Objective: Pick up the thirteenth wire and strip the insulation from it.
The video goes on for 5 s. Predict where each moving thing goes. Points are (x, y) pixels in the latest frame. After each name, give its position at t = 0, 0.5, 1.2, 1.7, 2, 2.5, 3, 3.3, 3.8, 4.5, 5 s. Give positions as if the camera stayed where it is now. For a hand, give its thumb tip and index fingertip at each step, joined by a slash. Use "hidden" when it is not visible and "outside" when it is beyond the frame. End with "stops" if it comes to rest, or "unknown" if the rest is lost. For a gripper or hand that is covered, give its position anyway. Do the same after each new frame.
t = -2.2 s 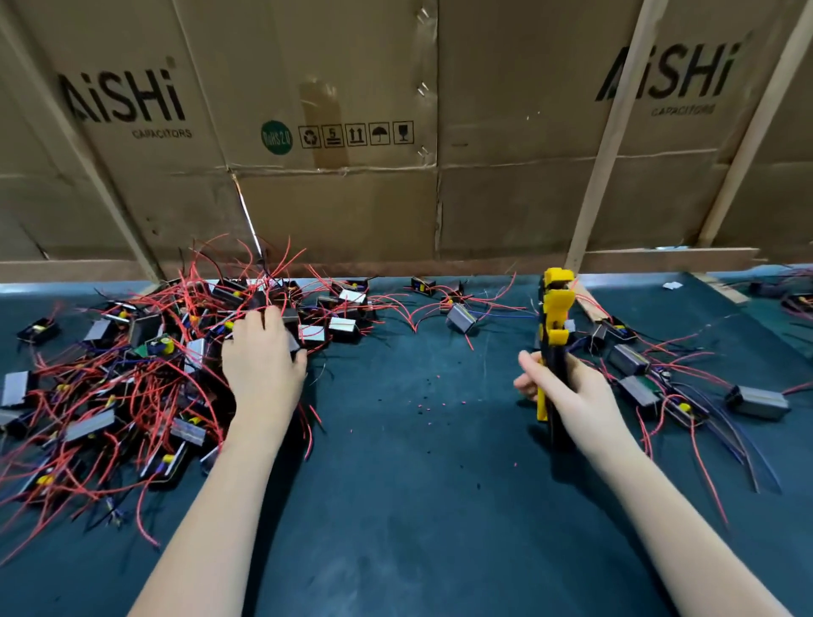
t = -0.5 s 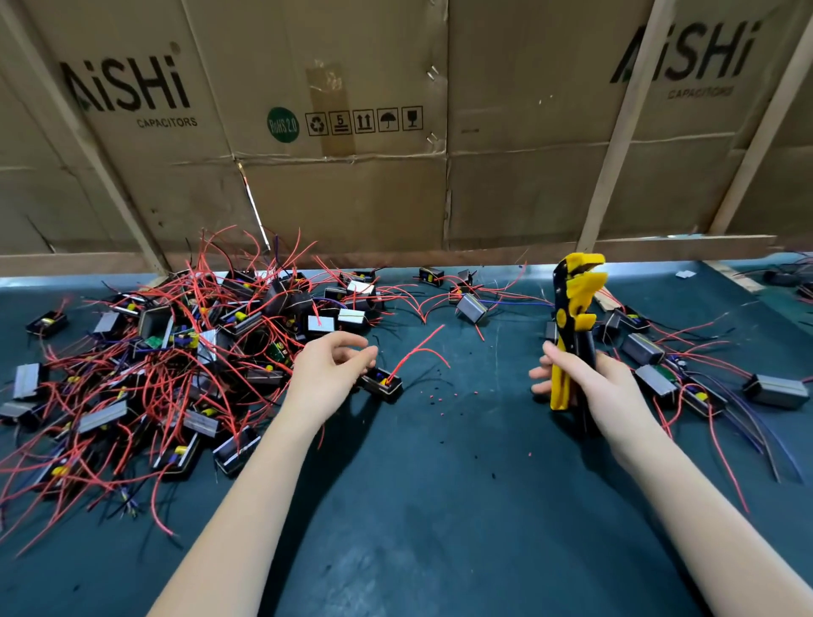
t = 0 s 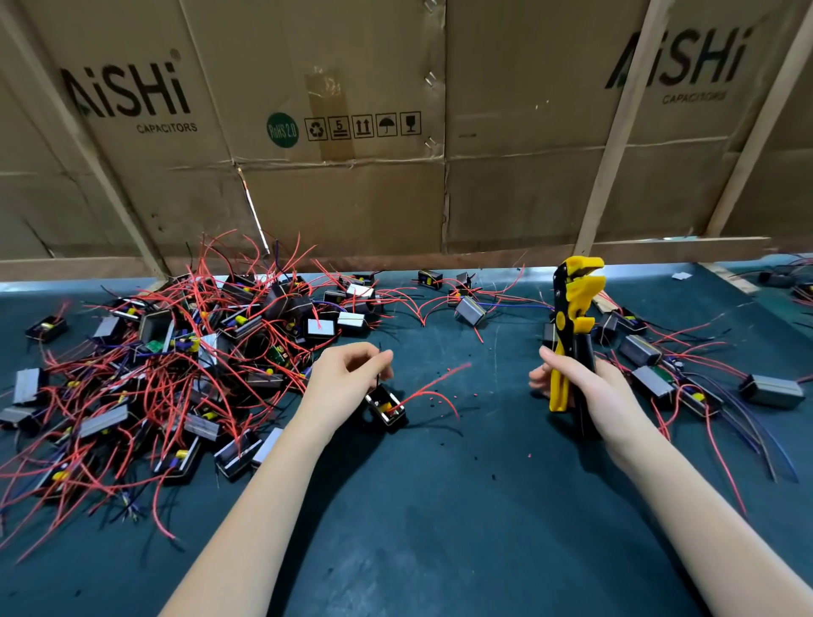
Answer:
yellow and black wire stripper: (572, 326) (541, 340) (498, 362) (496, 364) (494, 366) (492, 371) (491, 371) (489, 371) (541, 343) (541, 350) (538, 352)
small black module with red wires: (385, 407) (403, 424) (431, 446) (426, 453) (423, 457) (421, 460) (419, 463) (419, 463) (406, 479) (401, 454) (385, 450)
left hand: (388, 354)/(388, 380) (419, 366)/(434, 384) (445, 382)/(458, 404) (444, 388)/(454, 411) (443, 393)/(455, 413) (444, 399)/(452, 422) (446, 401)/(453, 425) (443, 402)/(451, 426) (448, 419)/(450, 446) (431, 376)/(431, 395) (427, 378)/(435, 395)
right hand: (543, 354)/(534, 369) (525, 378)/(561, 379) (500, 401)/(540, 377) (507, 403)/(545, 384) (512, 405)/(548, 388) (511, 415)/(549, 407) (506, 412)/(545, 394) (507, 415)/(545, 402) (541, 374)/(581, 382) (532, 381)/(575, 387) (532, 383)/(572, 389)

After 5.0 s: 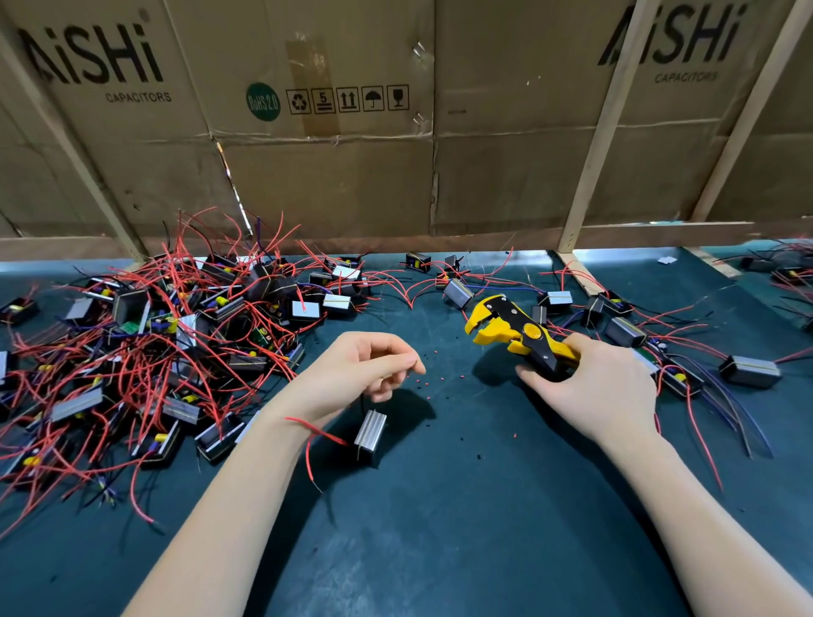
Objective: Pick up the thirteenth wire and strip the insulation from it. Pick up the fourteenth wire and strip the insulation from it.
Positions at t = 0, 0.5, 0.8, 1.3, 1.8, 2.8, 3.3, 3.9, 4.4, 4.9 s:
small black module with red wires: (371, 433) (348, 427) (348, 419) (429, 318) (481, 261) stops
small black module with red wires: hidden hidden hidden hidden hidden (402, 391) (410, 385) (433, 288) stops
small black module with red wires: hidden hidden hidden hidden hidden (287, 381) (287, 381) (330, 372) (371, 363) (393, 411)
left hand: (413, 359)/(421, 376) (397, 349)/(400, 352) (402, 354)/(402, 346) (431, 223)/(424, 226) (301, 349)/(284, 340) (400, 401)/(401, 370) (425, 375)/(423, 377) (335, 347)/(360, 334) (351, 378)/(397, 367) (390, 363)/(363, 384)

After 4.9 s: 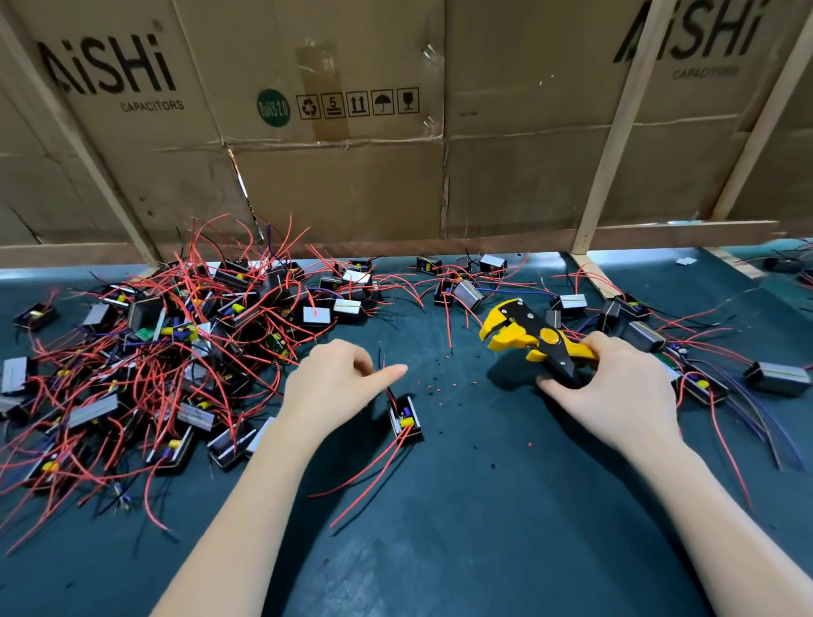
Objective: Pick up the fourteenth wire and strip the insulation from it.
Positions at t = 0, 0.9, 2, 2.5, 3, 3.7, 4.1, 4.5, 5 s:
yellow and black wire stripper: (541, 337) (497, 351) (495, 356) (492, 362) (514, 347) (504, 350) (499, 352) stops
small black module with red wires: (405, 419) (423, 432) (421, 435) (420, 440) (420, 449) stops
left hand: (402, 369)/(374, 390) (437, 372)/(441, 383) (431, 377)/(436, 387) (432, 381)/(438, 392) (437, 389)/(438, 402) (450, 375)/(457, 399) (441, 376)/(450, 401) (439, 377)/(444, 404) (435, 379)/(438, 405)
right hand: (537, 376)/(575, 364) (508, 395)/(547, 368) (506, 394)/(543, 382) (501, 388)/(537, 387) (522, 376)/(558, 381) (513, 387)/(554, 367) (509, 393)/(546, 372) (508, 393)/(543, 376) (501, 392)/(540, 386)

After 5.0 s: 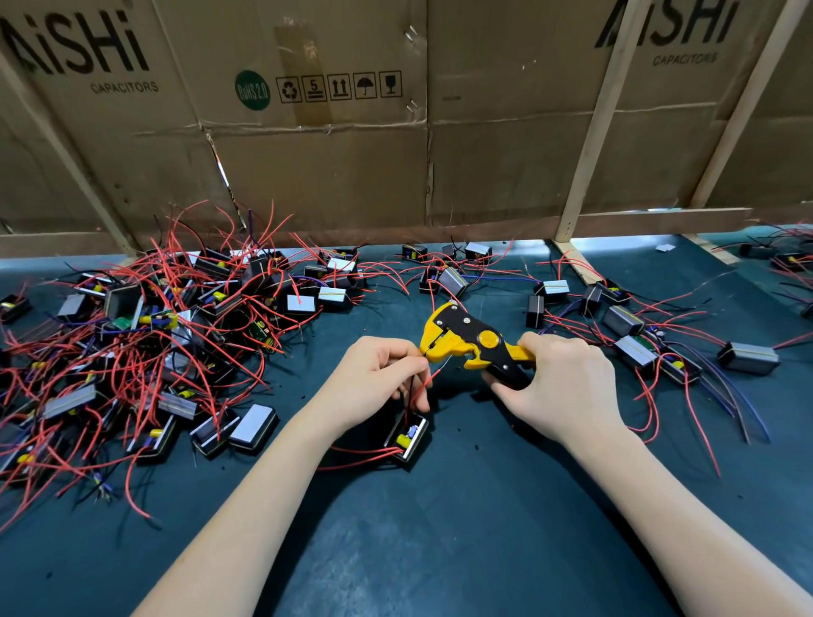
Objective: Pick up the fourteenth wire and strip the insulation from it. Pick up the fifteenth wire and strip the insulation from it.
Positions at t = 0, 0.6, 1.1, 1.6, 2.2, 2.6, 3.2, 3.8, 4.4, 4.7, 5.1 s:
yellow and black wire stripper: (481, 341) (482, 336) (515, 321) (525, 314) (587, 280) (642, 270) (558, 302) (543, 303) stops
small black module with red wires: (408, 436) (409, 434) (385, 443) (355, 427) (366, 427) hidden hidden (587, 319) stops
small black module with red wires: hidden hidden hidden hidden hidden (229, 297) (227, 298) (418, 373) (416, 381) (419, 389) (421, 317)
left hand: (419, 363)/(422, 389) (420, 358)/(422, 385) (408, 351)/(418, 373) (402, 348)/(409, 375) (446, 356)/(443, 361) (415, 273)/(423, 254) (234, 303)/(213, 287) (399, 379)/(421, 355) (389, 337)/(361, 395) (396, 349)/(385, 364) (384, 306)/(389, 292)
right hand: (484, 376)/(523, 368) (488, 374)/(527, 377) (509, 353)/(552, 344) (516, 346)/(559, 341) (563, 304)/(603, 314) (592, 282)/(612, 313) (527, 337)/(515, 326) (518, 332)/(510, 336) stops

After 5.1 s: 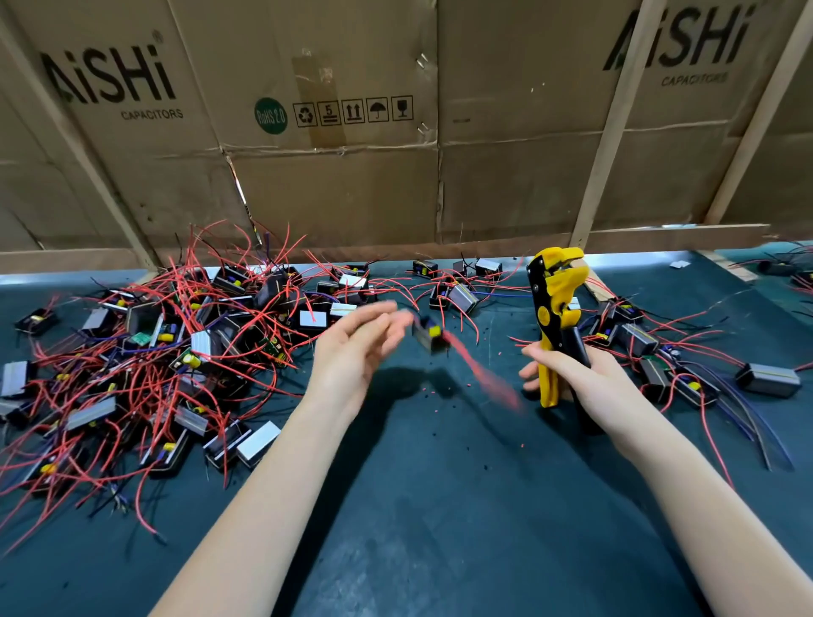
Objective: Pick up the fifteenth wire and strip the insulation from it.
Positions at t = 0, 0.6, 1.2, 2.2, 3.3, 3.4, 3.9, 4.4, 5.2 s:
small black module with red wires: (431, 335) (424, 292) stops
small black module with red wires: hidden hidden (285, 331) (419, 441) (443, 439) (442, 440) (446, 436) (442, 431) (430, 394)
left hand: (394, 323)/(400, 309) (259, 335)/(255, 329) (262, 264)/(264, 258) (427, 463)/(441, 423) (445, 433)/(439, 429) (443, 434)/(418, 434) (451, 438)/(445, 425) (442, 416)/(446, 405) (456, 392)/(458, 394)

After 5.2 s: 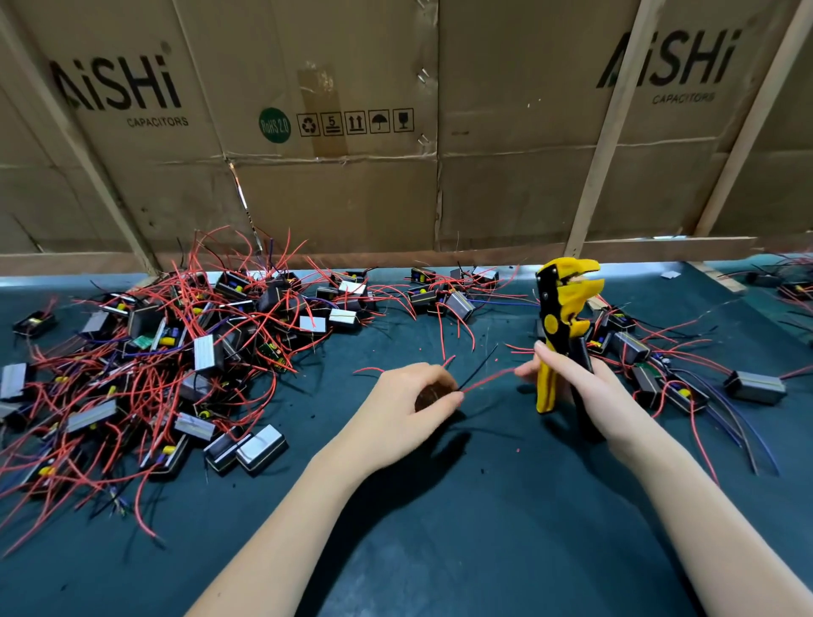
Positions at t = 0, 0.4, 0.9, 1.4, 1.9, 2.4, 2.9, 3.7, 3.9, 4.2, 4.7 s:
yellow and black wire stripper: (563, 327) (544, 333) (527, 337) (526, 337) (515, 339) (506, 338) (499, 343) (494, 356) (497, 351) (524, 341) (526, 338)
small black module with red wires: (428, 399) (416, 433) (438, 438) (441, 442) (457, 448) (444, 444) (436, 447) (434, 448) (433, 451) (435, 447) hidden
left hand: (454, 398)/(455, 400) (444, 361)/(460, 367) (441, 367)/(443, 359) (396, 332)/(425, 357) (446, 348)/(456, 381) (453, 374)/(445, 416) (447, 385)/(427, 416) (448, 385)/(433, 425) (454, 380)/(451, 428) (430, 367)/(450, 381) (463, 372)/(458, 410)
right hand: (533, 351)/(518, 373) (525, 359)/(548, 372) (515, 364)/(554, 371) (515, 363)/(553, 371) (512, 365)/(555, 358) (508, 364)/(553, 348) (512, 367)/(548, 355) (499, 386)/(542, 391) (499, 379)/(544, 392) (511, 363)/(554, 368) (515, 361)/(558, 366)

